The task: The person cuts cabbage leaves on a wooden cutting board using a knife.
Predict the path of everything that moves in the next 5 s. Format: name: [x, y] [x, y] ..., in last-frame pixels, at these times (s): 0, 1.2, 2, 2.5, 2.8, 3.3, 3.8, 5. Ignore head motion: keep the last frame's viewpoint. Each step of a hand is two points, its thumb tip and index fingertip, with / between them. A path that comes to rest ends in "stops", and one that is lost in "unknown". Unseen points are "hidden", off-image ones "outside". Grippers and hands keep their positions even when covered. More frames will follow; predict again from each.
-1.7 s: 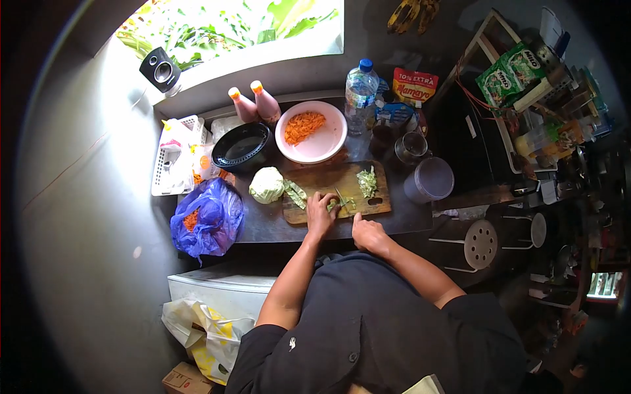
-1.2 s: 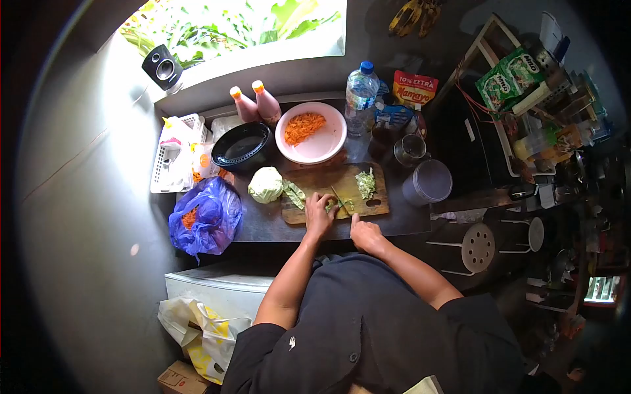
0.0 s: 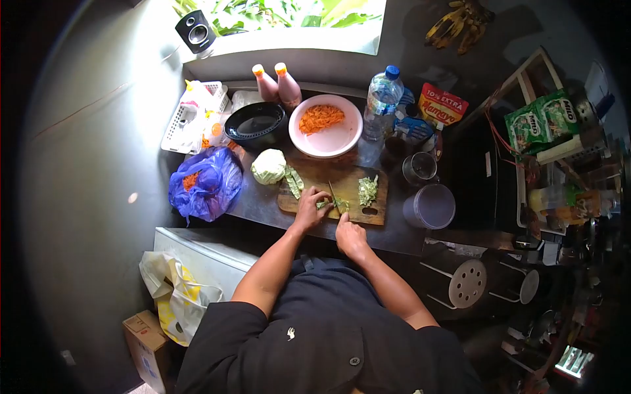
left hand: [332, 203]/[329, 196] [328, 203]/[328, 198] [329, 203]/[329, 199] [327, 203]/[328, 198] [327, 203]/[327, 199] [327, 203]/[326, 199] [325, 205]/[326, 200] [318, 209]/[316, 204]
right hand: [343, 231]/[348, 217] [340, 235]/[347, 217] [339, 238]/[344, 227] [338, 238]/[342, 226] [338, 238]/[344, 224] [335, 239]/[341, 228] [336, 234]/[342, 222] [354, 226]/[361, 214]

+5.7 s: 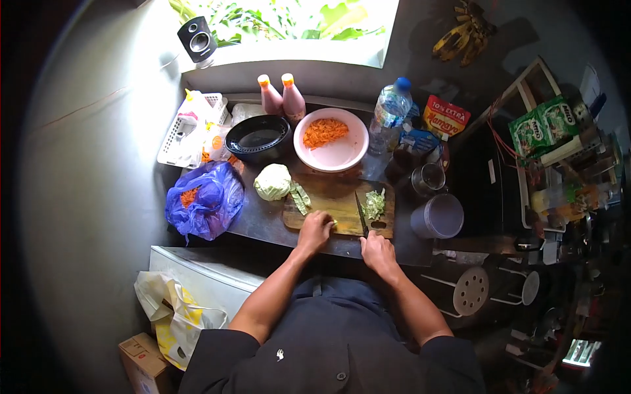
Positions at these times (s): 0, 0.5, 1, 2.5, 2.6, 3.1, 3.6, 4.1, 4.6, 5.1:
black-handled kitchen knife: [362, 215] [334, 224] [369, 218] [357, 229] [355, 230] [354, 227] [352, 224] stops
small bunch of cabbage leaf strips: [331, 223] [309, 229] [331, 236] [348, 220] stops
left hand: [331, 221]/[329, 218] [307, 228]/[305, 227] [327, 235]/[325, 232] [350, 222]/[353, 218] [350, 224]/[353, 217] [348, 222]/[350, 219] stops
right hand: [362, 236]/[372, 237] [336, 245]/[346, 243] [369, 242]/[378, 241] [357, 249]/[365, 248] [356, 249]/[364, 248] [360, 252]/[364, 244] [357, 256]/[362, 243] [354, 261]/[363, 239] [353, 252]/[359, 240] [351, 254]/[357, 242]

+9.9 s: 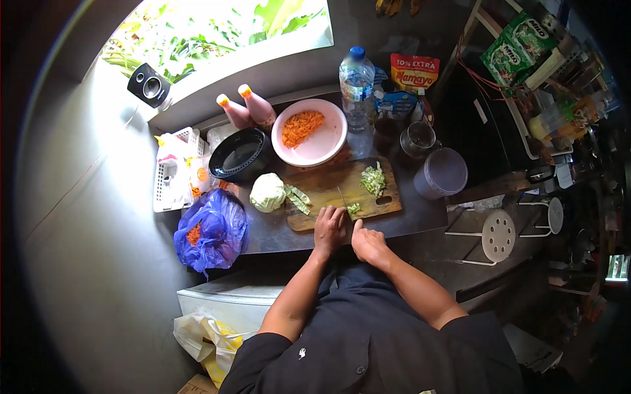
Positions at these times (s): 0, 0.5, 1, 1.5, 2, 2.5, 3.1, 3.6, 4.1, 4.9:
black-handled kitchen knife: [347, 209] [346, 207] [345, 210] [343, 205] [345, 211] [344, 212] [343, 207] [342, 206] [339, 213] [363, 194]
left hand: [344, 214]/[344, 209] [345, 214]/[343, 208] [344, 217]/[341, 209] [344, 215]/[343, 211] [343, 216]/[342, 210] [343, 216]/[342, 209] [343, 217]/[341, 210] [343, 217]/[340, 211] [333, 220]/[330, 215] [307, 212]/[303, 206]
right hand: [360, 239]/[361, 228] [361, 238]/[362, 226] [358, 241]/[360, 228] [357, 237]/[358, 222] [359, 241]/[360, 230] [357, 243]/[359, 231] [357, 236]/[358, 227] [353, 231]/[355, 224] [361, 235]/[359, 221] [376, 217]/[382, 207]

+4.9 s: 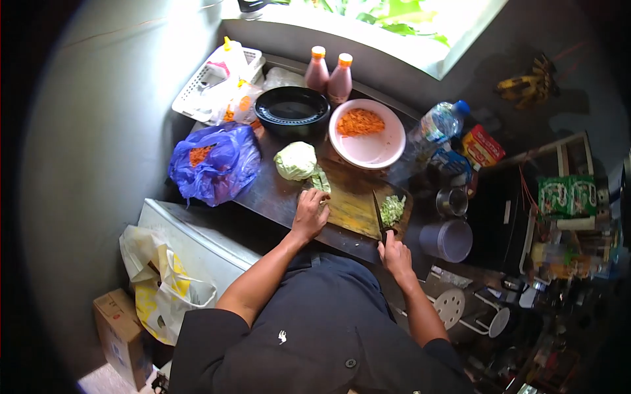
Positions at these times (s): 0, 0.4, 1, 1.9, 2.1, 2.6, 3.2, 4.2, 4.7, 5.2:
black-handled kitchen knife: [380, 217] [376, 211] [382, 228] [378, 233] [376, 231] [371, 220] [365, 223] [363, 221] stops
long cabbage leaf strips: [319, 181] [322, 184] [349, 207] [336, 208] [333, 207] stops
left hand: [327, 203]/[327, 195] [328, 194]/[325, 184] [360, 226]/[364, 220] [336, 211]/[339, 202] [355, 224]/[362, 215] [358, 225]/[366, 217] [360, 225]/[365, 219] [359, 222]/[361, 218] stops
right hand: [379, 242]/[388, 237] [375, 239]/[384, 230] [377, 251]/[386, 246] [372, 258]/[382, 251] [369, 257]/[381, 249] [361, 246]/[374, 238] [358, 254]/[367, 244] [357, 253]/[366, 240] [353, 254]/[365, 237] [357, 249]/[367, 236]

